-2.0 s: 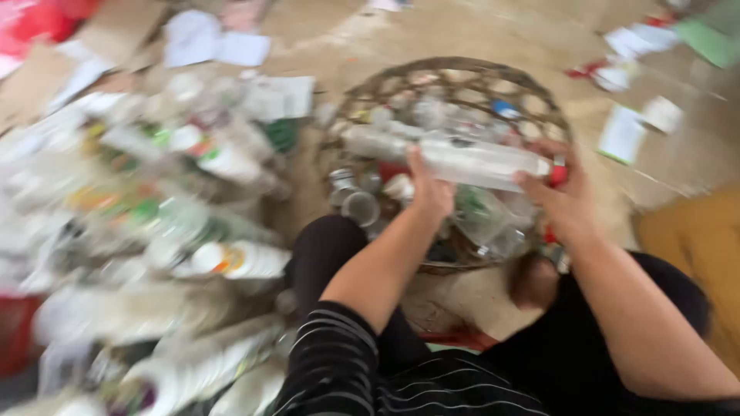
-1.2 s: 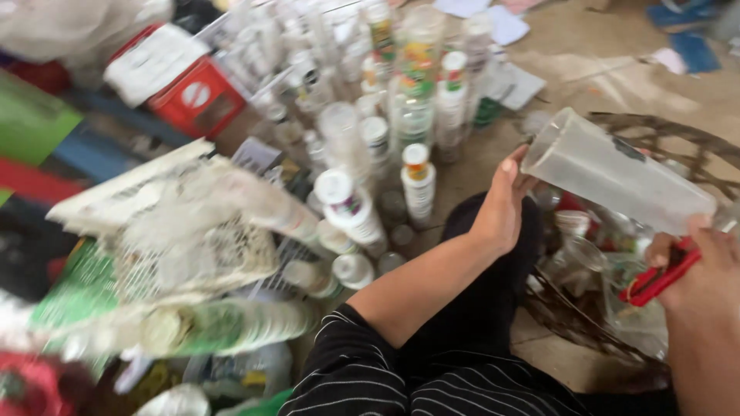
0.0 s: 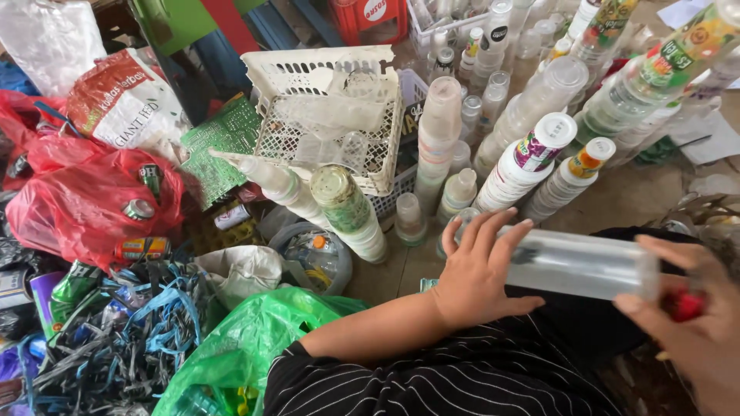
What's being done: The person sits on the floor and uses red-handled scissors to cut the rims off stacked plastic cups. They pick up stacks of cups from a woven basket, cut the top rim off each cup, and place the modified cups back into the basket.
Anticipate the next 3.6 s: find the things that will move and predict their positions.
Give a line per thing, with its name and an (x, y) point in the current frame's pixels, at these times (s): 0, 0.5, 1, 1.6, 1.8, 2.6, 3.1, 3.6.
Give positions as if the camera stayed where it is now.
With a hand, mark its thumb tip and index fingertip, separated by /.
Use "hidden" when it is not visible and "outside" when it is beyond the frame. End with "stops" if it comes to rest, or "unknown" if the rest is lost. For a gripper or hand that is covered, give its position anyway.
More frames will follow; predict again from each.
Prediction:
red-handled scissors: (682, 304) (660, 287) (647, 287) (652, 291) (659, 288) outside outside outside
tall clear plastic cup: (567, 263) (347, 157) (331, 174) (343, 194) (348, 197) (377, 206) hidden hidden
left hand: (538, 301)/(529, 222) (399, 201)/(344, 160) (363, 200)/(320, 176) (378, 229)/(335, 202) (380, 231)/(335, 207) (548, 277)/(557, 239) outside outside
right hand: (630, 311)/(651, 245) (615, 285)/(636, 210) (610, 272)/(609, 226) (615, 270)/(612, 233) (624, 272)/(619, 236) outside outside outside

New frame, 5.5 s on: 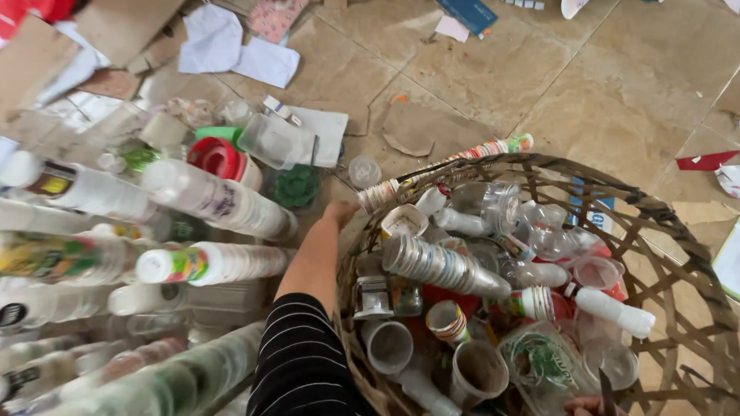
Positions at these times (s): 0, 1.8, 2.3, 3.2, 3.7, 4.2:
long stack of multicolored cups: (445, 169) (438, 167) (446, 130) (433, 92) (644, 374) (603, 339)
left hand: (361, 207)/(351, 208) (350, 198)/(352, 210) (348, 190)/(352, 198) (339, 177)/(359, 173) (386, 287)/(389, 285) (396, 278)/(396, 283)

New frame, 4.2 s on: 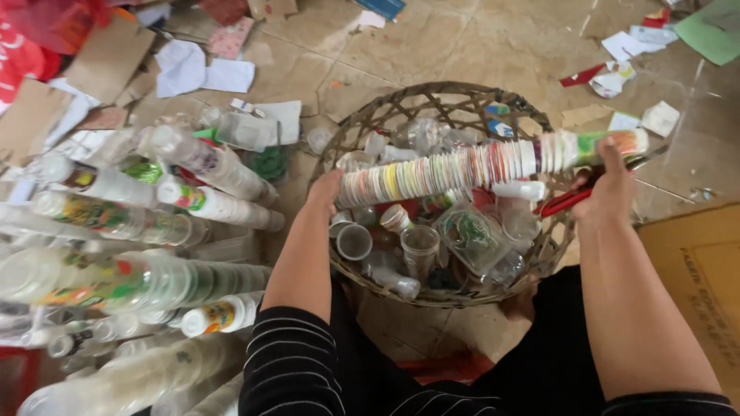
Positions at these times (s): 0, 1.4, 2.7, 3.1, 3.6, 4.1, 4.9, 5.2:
red-handled scissors: (584, 192) (524, 205) (481, 235) (481, 231) (489, 226) (495, 225) (493, 229) (487, 225)
long stack of multicolored cups: (480, 166) (418, 146) stops
short stack of green-labelled cups: hidden (506, 163) (457, 200) (463, 191) (467, 183) (472, 182) (471, 180) (466, 174)
small yellow-labelled cup: hidden hidden hidden hidden hidden (401, 181) (418, 152) (418, 152)
small green and pink labelled cup: hidden hidden hidden hidden hidden hidden (388, 176) (362, 224)
left hand: (338, 170)/(343, 181) (483, 183)/(460, 152) (416, 209)/(392, 186) (417, 208)/(397, 187) (420, 197)/(395, 183) (415, 191)/(383, 174) (408, 186)/(373, 154) (450, 204)/(412, 155)
right hand: (609, 143)/(607, 149) (526, 151)/(529, 166) (471, 185)/(480, 187) (479, 174)/(487, 179) (489, 168)/(492, 169) (495, 166)/(491, 172) (504, 169)/(500, 184) (497, 163)/(488, 181)

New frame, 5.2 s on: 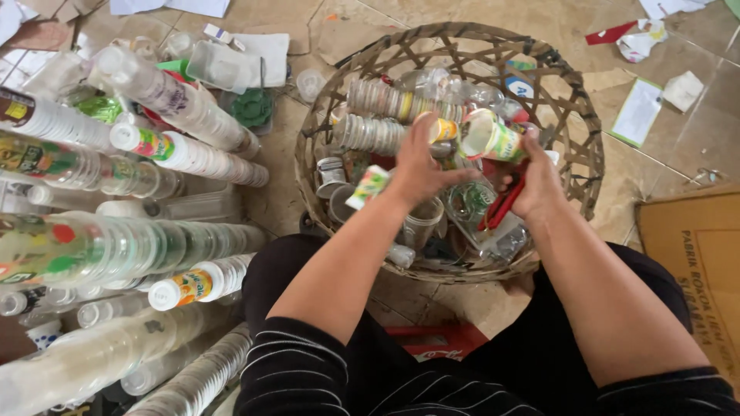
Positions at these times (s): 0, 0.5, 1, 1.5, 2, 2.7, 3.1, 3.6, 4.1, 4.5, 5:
red-handled scissors: (508, 199) (499, 194) (525, 219) (546, 224) hidden hidden hidden hidden hidden hidden hidden
short stack of green-labelled cups: (493, 139) (454, 137) (466, 139) (483, 150) (477, 153) (475, 149) (468, 147) stops
small green and pink labelled cup: (369, 187) (378, 158) stops
left hand: (474, 173)/(435, 110) (483, 160)/(447, 106) (489, 171)/(454, 106) (500, 175)/(481, 117) (508, 180)/(473, 124) (514, 172)/(476, 126) (508, 168)/(465, 126) (508, 170)/(465, 123) (504, 167)/(462, 126) stops
right hand: (532, 128)/(516, 149) (507, 136)/(489, 143) (507, 171)/(498, 130) (527, 169)/(514, 138) (518, 188)/(514, 147) (510, 176)/(504, 139) (501, 170)/(494, 140) (504, 171)/(498, 134) (499, 166)/(491, 138) (498, 159)/(490, 134) (502, 161)/(493, 135)

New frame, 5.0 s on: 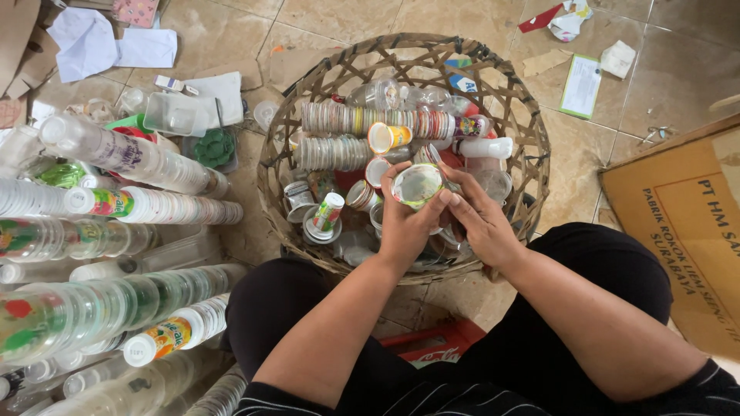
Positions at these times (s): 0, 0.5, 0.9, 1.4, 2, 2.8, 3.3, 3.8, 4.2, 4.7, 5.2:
short stack of green-labelled cups: (417, 185) (422, 187) (424, 187) (424, 183) (431, 187) (432, 188) (431, 183) (430, 183) (429, 183) (430, 183) (432, 188)
left hand: (457, 198)/(413, 166) (454, 204)/(416, 163) (462, 205)/(424, 164) (454, 201)/(418, 156) (456, 204)/(427, 162) (455, 210)/(435, 165) (450, 199)/(419, 159) (460, 202)/(424, 159) (460, 200)/(425, 159) (456, 202)/(425, 159) (455, 208)/(431, 162)
right hand: (452, 195)/(440, 169) (460, 194)/(442, 165) (462, 191)/(445, 169) (462, 195)/(448, 164) stops

